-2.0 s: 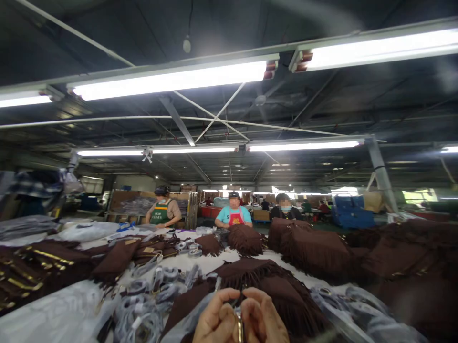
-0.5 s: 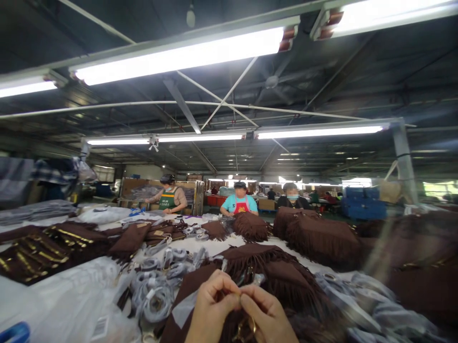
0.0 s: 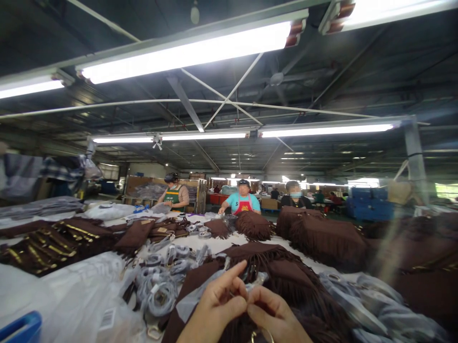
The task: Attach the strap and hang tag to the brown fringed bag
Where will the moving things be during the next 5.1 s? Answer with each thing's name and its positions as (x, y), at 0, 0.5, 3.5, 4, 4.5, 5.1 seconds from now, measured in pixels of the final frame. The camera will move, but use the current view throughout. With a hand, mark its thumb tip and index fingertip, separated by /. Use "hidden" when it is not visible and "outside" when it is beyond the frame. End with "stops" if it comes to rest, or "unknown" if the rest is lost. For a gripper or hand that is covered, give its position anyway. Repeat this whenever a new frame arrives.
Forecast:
left hand: (248, 301)/(252, 275) (231, 285)/(246, 290) outside outside unknown
right hand: (245, 304)/(252, 317) (249, 305)/(241, 287) unknown

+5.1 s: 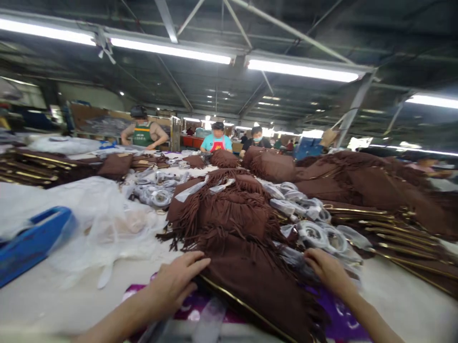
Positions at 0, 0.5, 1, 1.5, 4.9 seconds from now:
brown fringed bag: (250, 284) (238, 278) (242, 281) (243, 278) (229, 222)
plastic-wrapped shoulder strap: (159, 329) (157, 329) (181, 291) (228, 295) (228, 295)
left hand: (186, 288)/(208, 265) (181, 276)/(196, 265) (184, 271)/(190, 261) (189, 266)/(197, 262) (203, 182)/(203, 187)
right hand: (306, 256)/(304, 261) (262, 296)/(253, 293) (178, 321)/(174, 295) outside/(271, 320) unknown

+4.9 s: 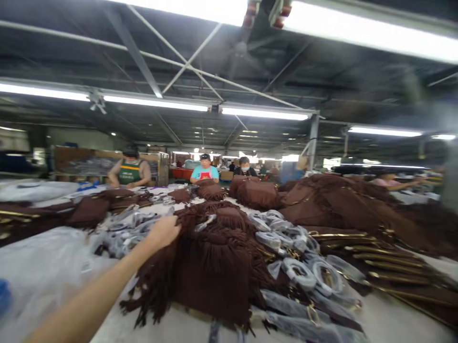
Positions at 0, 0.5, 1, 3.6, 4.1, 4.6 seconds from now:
brown fringed bag: (208, 272) (211, 301) (204, 295) (197, 289) (215, 338) (214, 333)
left hand: (179, 225)/(179, 230) (195, 291)/(205, 285) (128, 323)/(140, 323) outside outside (177, 308)/(176, 318)

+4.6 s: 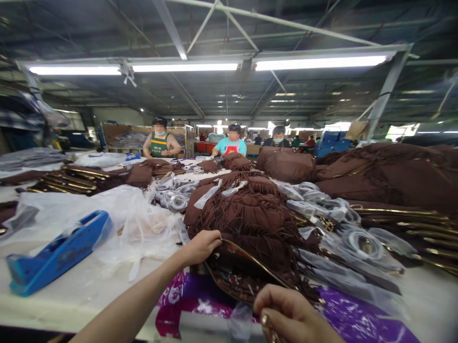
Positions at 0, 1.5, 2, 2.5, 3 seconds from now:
brown fringed bag: (250, 262) (246, 252) stops
gold ring clasp with brown tie: (269, 329) (223, 287) (215, 280) (214, 261) (216, 262)
left hand: (220, 243)/(220, 249) (209, 268)/(219, 261) (210, 262)/(216, 265) (206, 247)/(210, 251) (220, 243)/(216, 252)
right hand: (250, 306)/(250, 309) (222, 279)/(219, 278) (214, 269)/(216, 272) (221, 253)/(223, 258) (228, 246)/(226, 251)

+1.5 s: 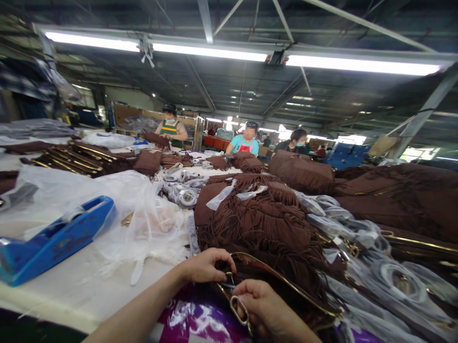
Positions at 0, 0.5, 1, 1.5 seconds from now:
gold ring clasp with brown tie: (239, 310) (230, 299) (233, 279) (238, 283)
left hand: (223, 283)/(235, 276) (224, 276)/(231, 280) (224, 260)/(229, 266) (244, 260)/(236, 269)
right hand: (239, 300)/(233, 296) (228, 285)/(229, 288) (245, 272)/(243, 276) (257, 267)/(248, 268)

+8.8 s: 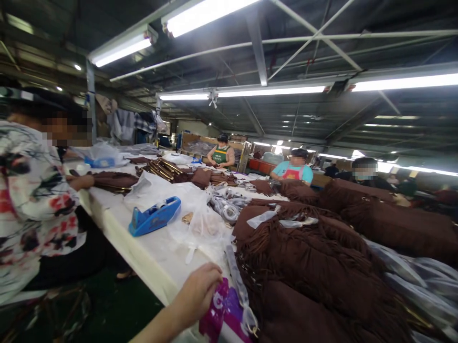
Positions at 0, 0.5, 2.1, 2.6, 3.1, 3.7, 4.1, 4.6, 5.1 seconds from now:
plastic-wrapped shoulder strap: (238, 281) (232, 265) hidden hidden (237, 264) stops
kraft hang tag with string: hidden hidden hidden (195, 223) (228, 210) (293, 265) outside outside (270, 332)
left hand: (216, 285)/(226, 291) (204, 251)/(208, 258) unknown

